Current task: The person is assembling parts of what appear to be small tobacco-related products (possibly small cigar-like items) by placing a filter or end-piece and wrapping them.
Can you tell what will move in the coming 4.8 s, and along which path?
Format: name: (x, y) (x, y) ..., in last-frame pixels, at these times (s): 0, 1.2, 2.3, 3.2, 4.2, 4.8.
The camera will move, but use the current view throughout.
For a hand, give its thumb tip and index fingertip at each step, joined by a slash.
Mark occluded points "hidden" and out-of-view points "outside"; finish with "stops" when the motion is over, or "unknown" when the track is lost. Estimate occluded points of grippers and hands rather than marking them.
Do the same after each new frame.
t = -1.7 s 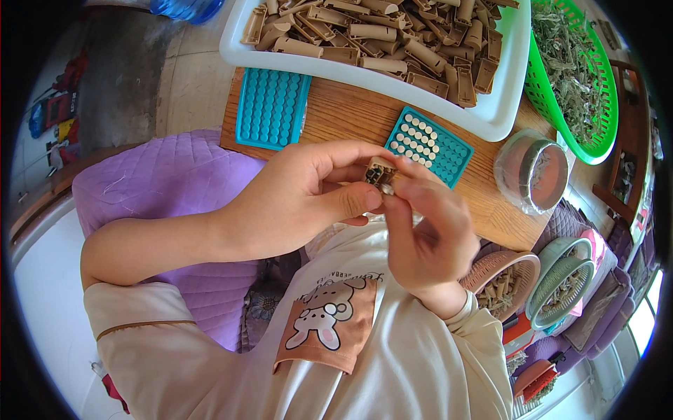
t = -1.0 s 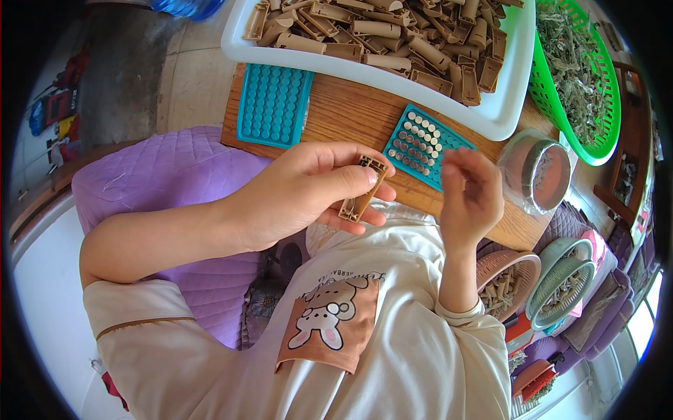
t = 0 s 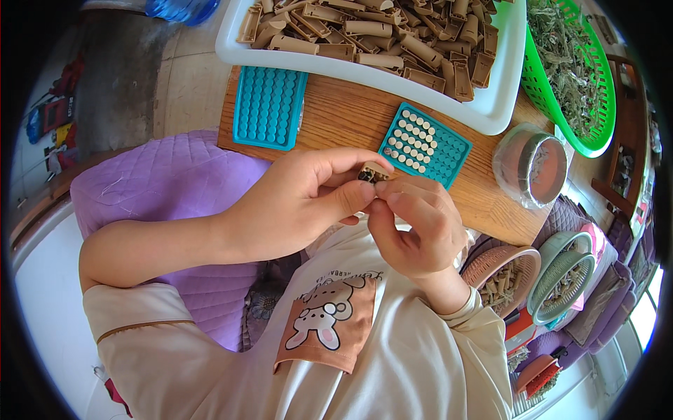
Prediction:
brown half shell with LED wire module: (373, 175) (368, 186) (373, 188) (369, 185) (361, 184) (356, 190)
silver button battery: (379, 188) (373, 195) (402, 191) hidden hidden hidden
left hand: (375, 196)/(389, 172) (367, 207)/(381, 179) (372, 207)/(385, 187) (369, 205)/(384, 188) (360, 198)/(374, 180) (357, 179)/(375, 171)
right hand: (382, 196)/(399, 194) (376, 202)/(387, 193) (398, 193)/(414, 187) (406, 140)/(419, 111) (435, 18)/(436, 12) (459, 80)/(470, 63)

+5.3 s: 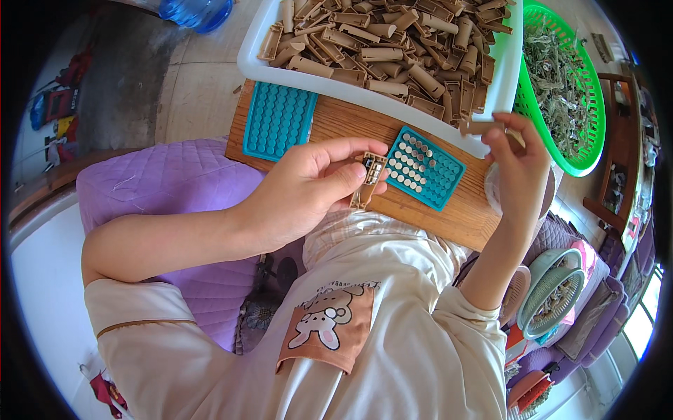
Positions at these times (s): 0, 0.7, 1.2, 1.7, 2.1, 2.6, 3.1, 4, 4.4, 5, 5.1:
brown half shell with LED wire module: (368, 180) (377, 159) (378, 164) (381, 160) (380, 176) (371, 176) (368, 175) (371, 181) (369, 192) (362, 201) (360, 204)
brown half shell cover: (480, 127) (401, 166) (378, 178) (383, 170) (387, 181) (377, 180) (374, 178) (377, 183) (375, 194) (368, 202) (365, 207)
small white plastic switch piece: hidden hidden hidden hidden hidden hidden (538, 186) (541, 184) (403, 180) hidden hidden
left hand: (364, 169)/(385, 156) (379, 185)/(386, 137) (389, 201)/(389, 144) (391, 190)/(398, 162) (383, 180)/(399, 162) (370, 160)/(387, 155) (365, 152)/(381, 161) (363, 155)/(377, 167) (371, 164)/(381, 177) (367, 180)/(376, 196) (364, 186)/(374, 200)
right hand: (492, 130)/(495, 116) (388, 188)/(400, 167) (337, 186)/(359, 161) (349, 198)/(338, 184) (458, 215)/(452, 198) (518, 176)/(519, 175) (541, 191)/(539, 179) (542, 185)/(542, 181) (416, 186)/(425, 181) (387, 192)/(391, 187) (383, 196)/(387, 191)

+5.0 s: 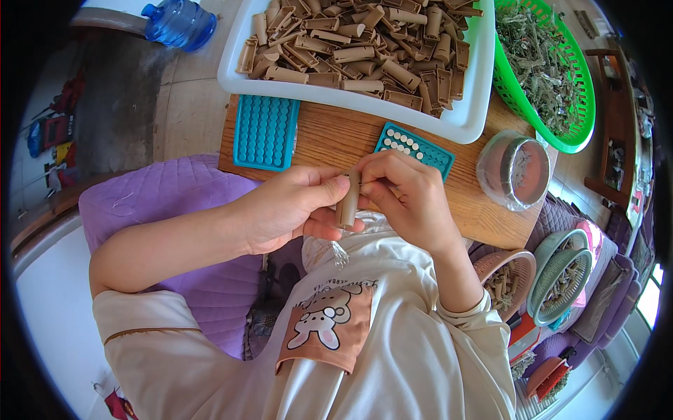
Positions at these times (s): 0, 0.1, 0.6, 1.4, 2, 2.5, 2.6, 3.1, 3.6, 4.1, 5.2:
brown half shell with LED wire module: (345, 198) (344, 202) (352, 193) (381, 224) hidden hidden hidden hidden hidden hidden hidden
brown half shell cover: (351, 199) (349, 204) (356, 199) (382, 235) hidden hidden hidden hidden hidden hidden hidden
silver LED wire bundle with switch module: hidden hidden hidden hidden hidden hidden hidden hidden hidden (500, 16) (427, 36)
left hand: (347, 177)/(360, 192) (345, 184)/(358, 197) (354, 218)/(356, 182) (372, 262)/(376, 186) (356, 254)/(372, 195) (351, 218)/(357, 184) (350, 220)/(358, 192) (351, 222)/(358, 201) (353, 231)/(360, 209) (347, 242)/(358, 222) (358, 238)/(364, 219)
right hand: (370, 188)/(372, 182) (367, 192)/(370, 187) (405, 180)/(390, 200) (375, 257)/(362, 219) (525, 277)/(519, 273) (556, 161)/(557, 152) (556, 104)/(555, 100) (518, 43)/(532, 47) unknown

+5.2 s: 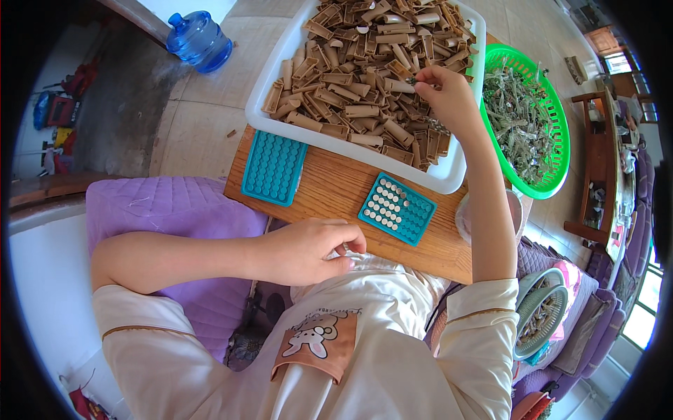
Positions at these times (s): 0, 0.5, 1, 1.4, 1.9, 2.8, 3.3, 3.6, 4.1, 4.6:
silver LED wire bundle with switch module: (423, 99) (431, 120) (422, 148) (367, 204) (373, 227) (382, 225) (373, 214) (368, 220) (347, 201) (340, 202)
brown half shell casing: (399, 132) (399, 132) (399, 132) (355, 198) (362, 208) (348, 223) (356, 202) (360, 208) (349, 201) (340, 192)
left hand: (352, 266)/(358, 251) (347, 205)/(351, 207) (348, 215)/(353, 218) (345, 188)/(364, 214) (365, 219)/(368, 220) (359, 245)/(355, 234) (360, 212)/(369, 202) (363, 224)/(372, 202) (351, 195)/(364, 181) (337, 176)/(348, 170)
right hand: (418, 85)/(419, 80) (425, 108)/(426, 106) (417, 133)/(416, 125) (390, 210)/(384, 197) (376, 252)/(371, 240) (367, 240)/(381, 224) (371, 224)/(385, 215) (363, 230)/(377, 221) (350, 228)/(361, 210) (347, 220)/(363, 193)

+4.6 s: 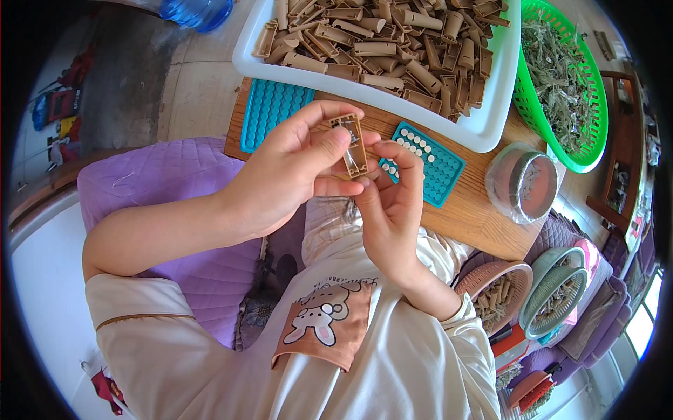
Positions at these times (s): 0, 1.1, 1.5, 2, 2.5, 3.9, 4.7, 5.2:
silver LED wire bundle with switch module: (349, 160) (362, 176) (358, 178) (366, 186) (359, 181) (366, 203) (360, 214) (361, 205)
brown half shell casing: (350, 146) (370, 170) (359, 189) (367, 198) (362, 191) (372, 205) (351, 227) (353, 220)
silver button battery: hidden hidden hidden (430, 167) (371, 190) (381, 212) hidden hidden
left hand: (343, 127)/(359, 119) (361, 185)/(373, 157) (364, 180)/(378, 166) (369, 198)/(381, 177) (367, 198)/(382, 180) (369, 218)/(378, 196) (362, 221)/(370, 228) (366, 214)/(375, 217)
right hand: (360, 181)/(379, 148) (339, 179)/(364, 143) (437, 165)/(445, 152) (434, 174)/(444, 169) (370, 209)/(383, 207) (380, 218)/(396, 214) (400, 205)/(414, 189) (421, 189)/(426, 181)

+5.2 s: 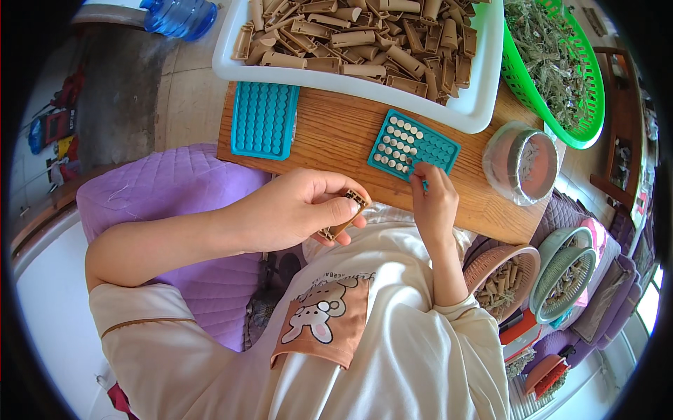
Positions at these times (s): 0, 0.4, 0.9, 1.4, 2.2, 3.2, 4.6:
brown half shell casing: (345, 213) (357, 196) (364, 195) (351, 195) (357, 194) (349, 131) (358, 165)
brown half shell cover: (400, 5) (400, 5) (400, 5) (400, 5) (397, 5) (376, 143) (356, 181)
silver button battery: hidden (381, 193) (373, 205) (355, 201) hidden hidden hidden
left hand: (356, 206)/(367, 208) (357, 209)/(372, 193) (353, 212)/(372, 193) (349, 211)/(360, 189) (353, 209)/(369, 193) (347, 156)/(358, 114) (356, 208)/(370, 155)
right hand: (416, 177)/(421, 168) (383, 197)/(401, 186) (366, 206)/(389, 206) (367, 205)/(374, 194) (411, 10)/outside (364, 176)/(374, 147) (320, 181)/(328, 171)

